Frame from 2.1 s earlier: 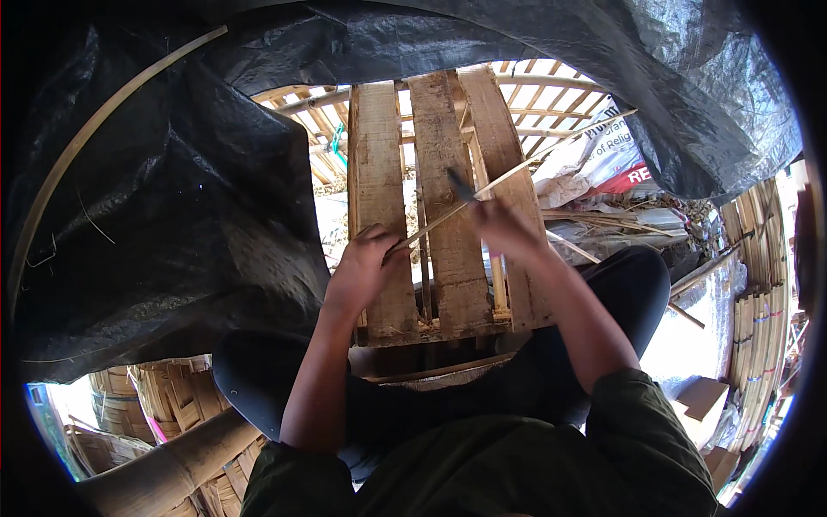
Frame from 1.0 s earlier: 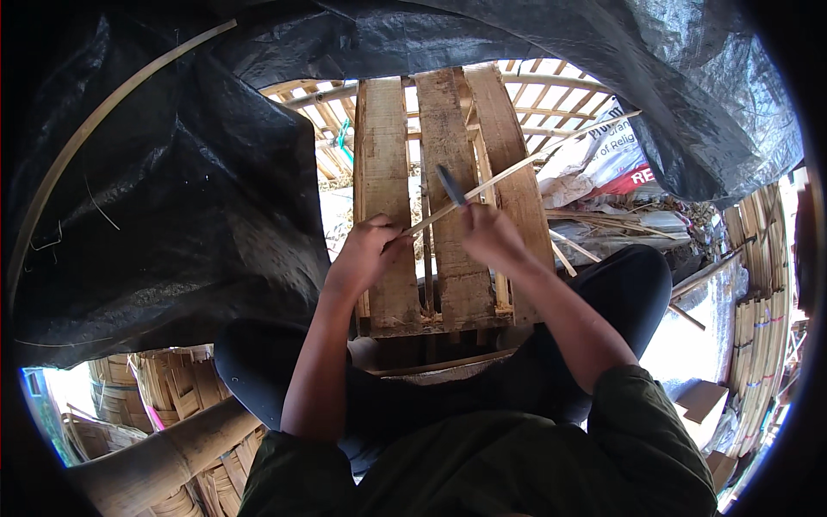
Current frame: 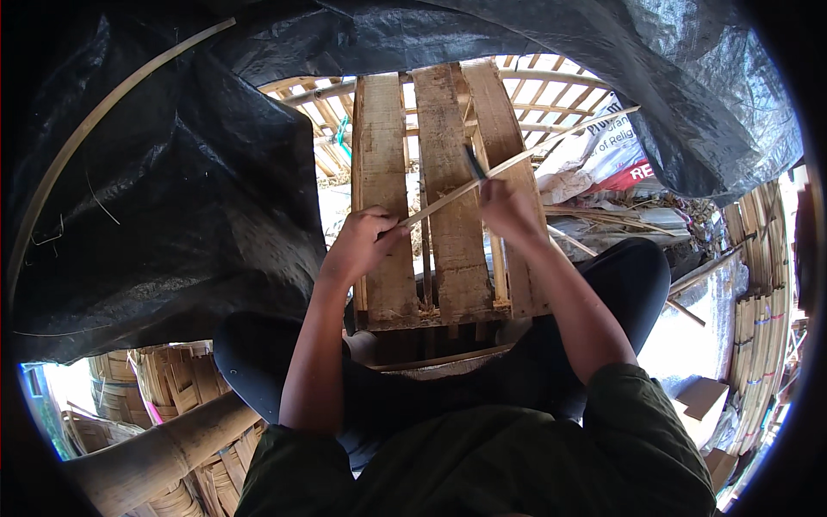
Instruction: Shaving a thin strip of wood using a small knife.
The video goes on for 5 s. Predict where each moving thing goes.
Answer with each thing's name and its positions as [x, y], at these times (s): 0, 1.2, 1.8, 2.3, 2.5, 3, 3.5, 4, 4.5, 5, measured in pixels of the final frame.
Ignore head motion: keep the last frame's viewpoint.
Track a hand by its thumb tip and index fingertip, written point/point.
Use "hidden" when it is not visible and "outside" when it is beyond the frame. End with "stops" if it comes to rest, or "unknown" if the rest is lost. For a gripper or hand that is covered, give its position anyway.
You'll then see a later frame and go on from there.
small knife with pink handle: [482, 178] [429, 204] [478, 174] [492, 169] [483, 176] [469, 181] [494, 167] [447, 196] [469, 178] [460, 186]
right hand: [469, 199]/[476, 199] [446, 213]/[451, 210] [472, 187]/[481, 202] [493, 169]/[500, 186] [483, 179]/[490, 191] [476, 175]/[482, 192] [485, 172]/[494, 191] [455, 199]/[467, 205] [463, 188]/[469, 203] [455, 197]/[465, 208]

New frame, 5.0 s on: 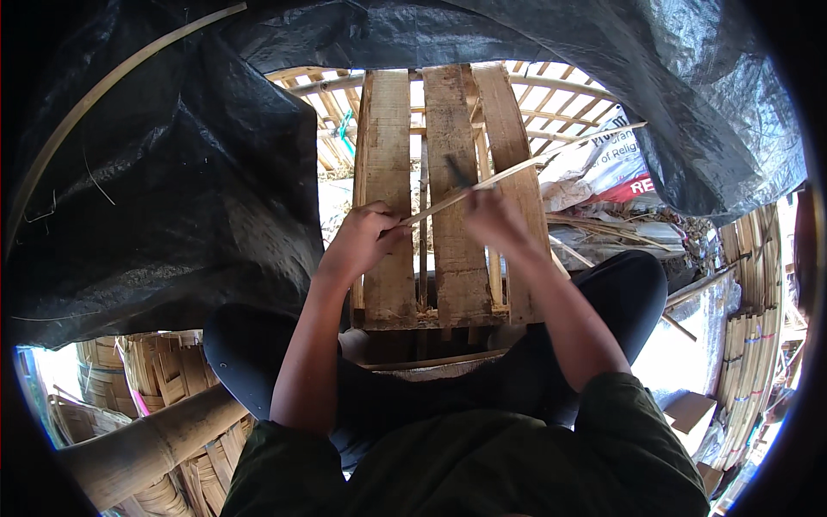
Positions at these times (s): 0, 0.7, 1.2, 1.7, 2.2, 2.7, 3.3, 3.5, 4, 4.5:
thin bamboo strip: [482, 185] [479, 186] [481, 186] [475, 186] [463, 188] [472, 177] [458, 181] [453, 179] [459, 180] [438, 169]
small knife with pink handle: [467, 187] [491, 169] [413, 193] [503, 154] [467, 167] [487, 148] [511, 152] [509, 157] [517, 156] [485, 216]
left hand: [405, 232]/[398, 228] [405, 234]/[396, 229] [405, 236]/[397, 233] [398, 236]/[392, 229] [388, 225]/[381, 221] [370, 228]/[361, 225] [365, 234]/[354, 239] [368, 224]/[362, 223] [395, 212]/[390, 207] [372, 201]/[367, 198]
right hand: [461, 198]/[470, 210] [490, 184]/[491, 181] [429, 197]/[427, 189] [508, 160]/[513, 158] [476, 170]/[479, 170] [493, 154]/[496, 155] [514, 155]/[516, 164] [511, 154]/[515, 170] [519, 155]/[521, 171] [490, 223]/[497, 226]

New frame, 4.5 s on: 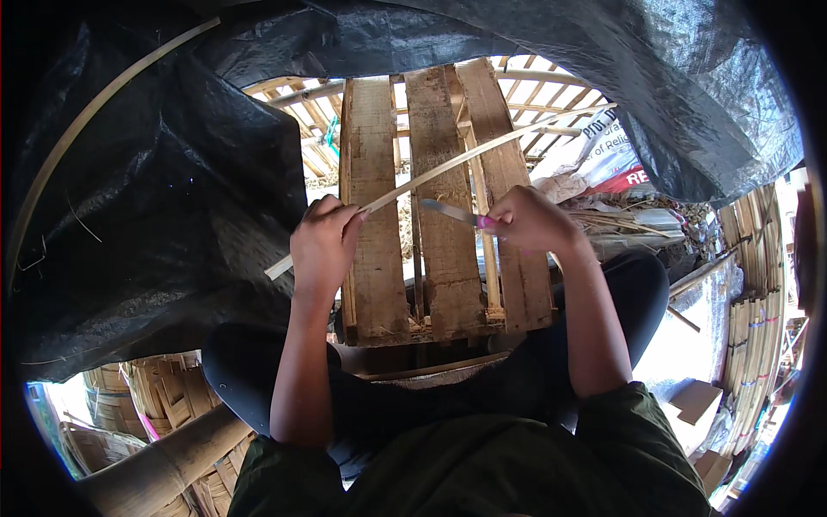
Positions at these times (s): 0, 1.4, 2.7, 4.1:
small knife with pink handle: [478, 221] [552, 188] [510, 210] [511, 193]
left hand: [360, 214]/[355, 210] [353, 222]/[345, 227] stops
right hand: [483, 229]/[491, 231] [552, 194]/[564, 194] [516, 218]/[523, 223] [500, 205]/[509, 205]

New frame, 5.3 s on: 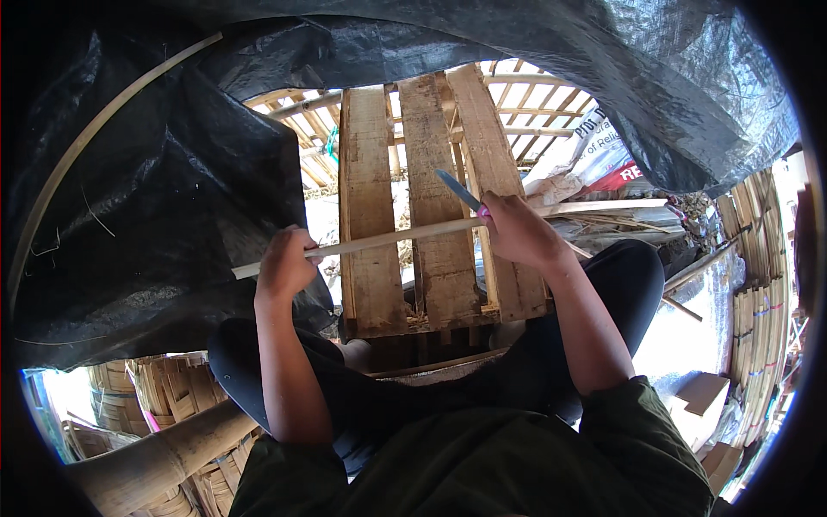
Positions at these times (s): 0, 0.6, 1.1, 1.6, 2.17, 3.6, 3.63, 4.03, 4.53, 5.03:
thin bamboo strip: [446, 227] [444, 199] stops
small knife with pink handle: [479, 208] [501, 161] [476, 179] [496, 170] [512, 169] [465, 185] [452, 190] [447, 193] [442, 197] [505, 167]
left hand: [321, 253]/[315, 246] [386, 233]/[385, 224] [388, 231]/[387, 222] stops
right hand: [484, 216]/[488, 212] [505, 159]/[510, 164] [479, 178]/[482, 195] [495, 171]/[498, 191] [511, 166]/[513, 180] [477, 184]/[479, 198] [465, 189]/[468, 204] [456, 193]/[459, 209] [450, 198]/[453, 215] [496, 169]/[501, 191]

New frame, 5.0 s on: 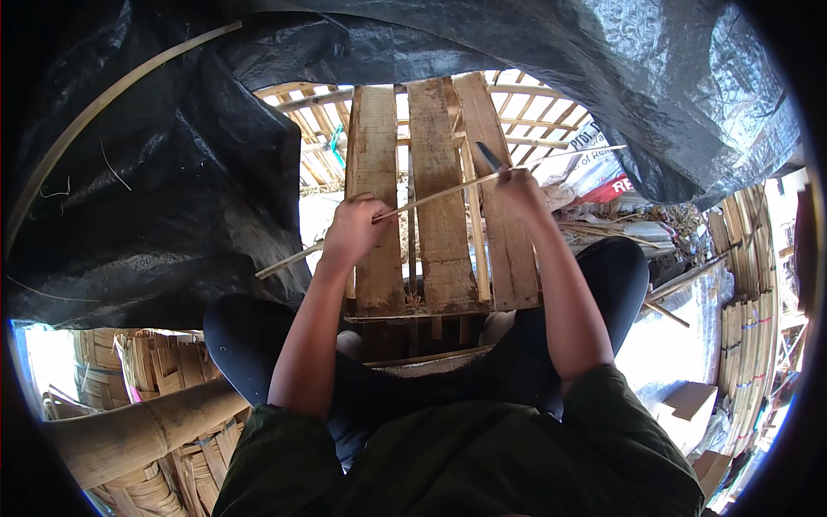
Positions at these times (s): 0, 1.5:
small knife with pink handle: [500, 168] [458, 188]
right hand: [492, 169]/[496, 191] [463, 189]/[464, 208]

